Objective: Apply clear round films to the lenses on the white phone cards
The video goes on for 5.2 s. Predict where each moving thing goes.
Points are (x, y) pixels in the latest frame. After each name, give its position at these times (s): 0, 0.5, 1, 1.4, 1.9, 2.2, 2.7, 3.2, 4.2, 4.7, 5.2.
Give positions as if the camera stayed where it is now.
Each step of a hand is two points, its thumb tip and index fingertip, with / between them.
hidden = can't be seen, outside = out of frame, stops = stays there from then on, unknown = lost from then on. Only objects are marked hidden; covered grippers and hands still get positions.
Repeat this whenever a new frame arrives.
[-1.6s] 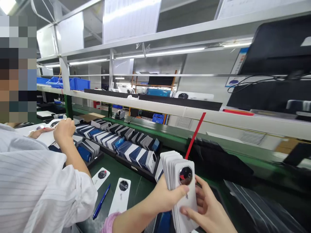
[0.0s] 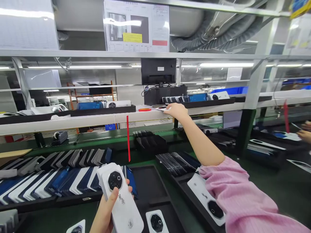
stack of white phone cards: (120, 197) (123, 208) (138, 208) (142, 212) (137, 208) (136, 207) (136, 208) (135, 212) (140, 209) (138, 211) (138, 213)
white phone card with red mark: (161, 109) (158, 108) (158, 114) (158, 114) hidden hidden hidden hidden hidden hidden hidden
clear round film: hidden hidden (142, 189) (150, 198) (170, 180) (169, 165) (166, 171) (164, 174) (164, 178) stops
left hand: (117, 183)/(126, 181) (117, 183)/(131, 184) (132, 183)/(150, 199) (150, 200)/(155, 197) (121, 186)/(150, 196) (120, 188)/(150, 195) (118, 192)/(149, 197) (118, 187)/(144, 188) (127, 187)/(151, 192) (123, 190)/(150, 195) (123, 188)/(150, 194)
right hand: (165, 113)/(166, 110) (158, 107)/(162, 107) (146, 192)/(144, 187) (153, 189)/(154, 195) (173, 172)/(178, 174) (169, 172)/(175, 165) (166, 174)/(173, 168) stops

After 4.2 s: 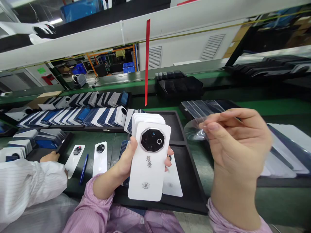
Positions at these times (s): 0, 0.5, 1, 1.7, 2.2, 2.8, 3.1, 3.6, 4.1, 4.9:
stack of white phone cards: (149, 160) (144, 164) (144, 166) (146, 166) (147, 166) (149, 164) (155, 166) (155, 165) (154, 152) (147, 150)
clear round film: (196, 130) (194, 131) (193, 131) (192, 132) (191, 132) (191, 134) (169, 143) (166, 145) (161, 139) hidden
left hand: (133, 136)/(169, 144) (125, 141)/(165, 148) (126, 138)/(165, 147) (129, 137)/(168, 148) (128, 137)/(169, 150) (132, 140)/(170, 152) (149, 135)/(176, 150) (149, 136)/(175, 149) (161, 146)/(163, 136) (148, 132)/(160, 137)
right hand: (204, 123)/(224, 118) (201, 125)/(221, 119) (202, 124)/(222, 119) (200, 124)/(219, 119) (199, 125)/(219, 118) (198, 126)/(217, 120) (178, 136)/(185, 122) (171, 142)/(173, 126) (158, 149)/(165, 127) (169, 143)/(172, 131)

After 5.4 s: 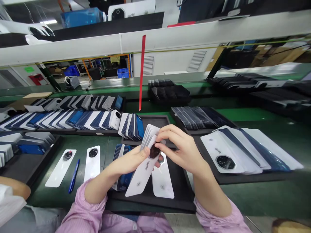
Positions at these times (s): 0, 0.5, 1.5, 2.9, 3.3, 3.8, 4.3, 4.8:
stack of white phone cards: (142, 156) (143, 162) (139, 165) (141, 169) (141, 168) (142, 168) (142, 169) (140, 174)
clear round film: (155, 151) (170, 148) (180, 126) (175, 128) (175, 131) stops
right hand: (158, 143)/(158, 145) (176, 147)/(179, 154) (180, 131)/(190, 126) (182, 131)/(191, 130) (184, 130)/(192, 129) (183, 130)/(191, 129) stops

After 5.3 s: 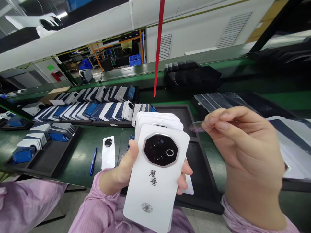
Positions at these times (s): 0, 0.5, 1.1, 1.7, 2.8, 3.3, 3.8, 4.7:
stack of white phone cards: (155, 175) (155, 176) (161, 157) (161, 165) (161, 188) (167, 176) (167, 184) (169, 200)
clear round film: (199, 126) (200, 125) (173, 140) (173, 145) (176, 169) (174, 167) (178, 172) (188, 183)
red sticker strip: (158, 49) (158, 49) (158, 49) (158, 49) (154, 59) (156, 58) (158, 52) (161, 55)
left hand: (128, 136)/(181, 147) (130, 137)/(183, 147) (157, 129)/(183, 144) (159, 134)/(186, 154) (155, 151)/(201, 190) (165, 156)/(188, 168) unknown
right hand: (212, 123)/(222, 121) (213, 122)/(224, 120) (182, 136)/(182, 137) (177, 101)/(180, 100) (161, 94)/(159, 95) (163, 90)/(161, 91) (168, 86)/(164, 88) (166, 85)/(162, 88)

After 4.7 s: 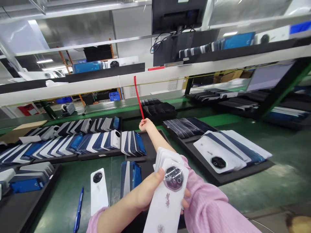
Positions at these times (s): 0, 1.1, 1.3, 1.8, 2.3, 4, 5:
clear round film: (173, 179) (176, 179) (176, 181) (174, 181) (174, 183) (175, 186) (177, 186)
left hand: (163, 166)/(190, 196) (163, 168)/(188, 197) (166, 168)/(189, 197) (166, 169)/(193, 206) (162, 172)/(195, 204) (168, 176)/(193, 204) (167, 178)/(195, 207)
right hand: (144, 116)/(142, 118) (150, 121)/(149, 122) (147, 121)/(146, 121) (138, 121)/(136, 122) (139, 123)/(138, 123) (144, 120)/(143, 119) (154, 120)/(154, 118)

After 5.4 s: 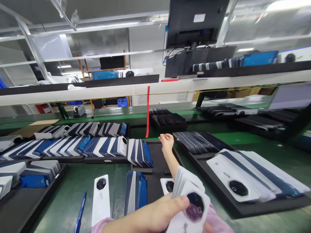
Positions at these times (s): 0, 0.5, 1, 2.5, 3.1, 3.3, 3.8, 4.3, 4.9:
stack of white phone cards: (189, 210) (184, 209) (184, 220) outside (141, 145) (145, 145) (150, 146) (153, 147) (154, 150)
clear round film: (194, 207) (190, 202) (193, 209) (197, 227) (141, 134) (146, 133) (152, 135) (155, 136) (156, 140)
left hand: (183, 195)/(212, 232) (177, 190)/(204, 225) (182, 202)/outside (176, 217)/outside (140, 139)/(149, 134) (145, 137)/(154, 133) (152, 138)/(159, 135) (156, 138)/(162, 134) (156, 143)/(162, 141)
right hand: (164, 131)/(164, 130) (154, 124)/(153, 123) (146, 136)/(150, 132) (150, 136)/(152, 137) (152, 135)/(152, 134) (154, 135)/(153, 134) (159, 136)/(159, 136) (165, 138)/(160, 139) (163, 139)/(165, 142)

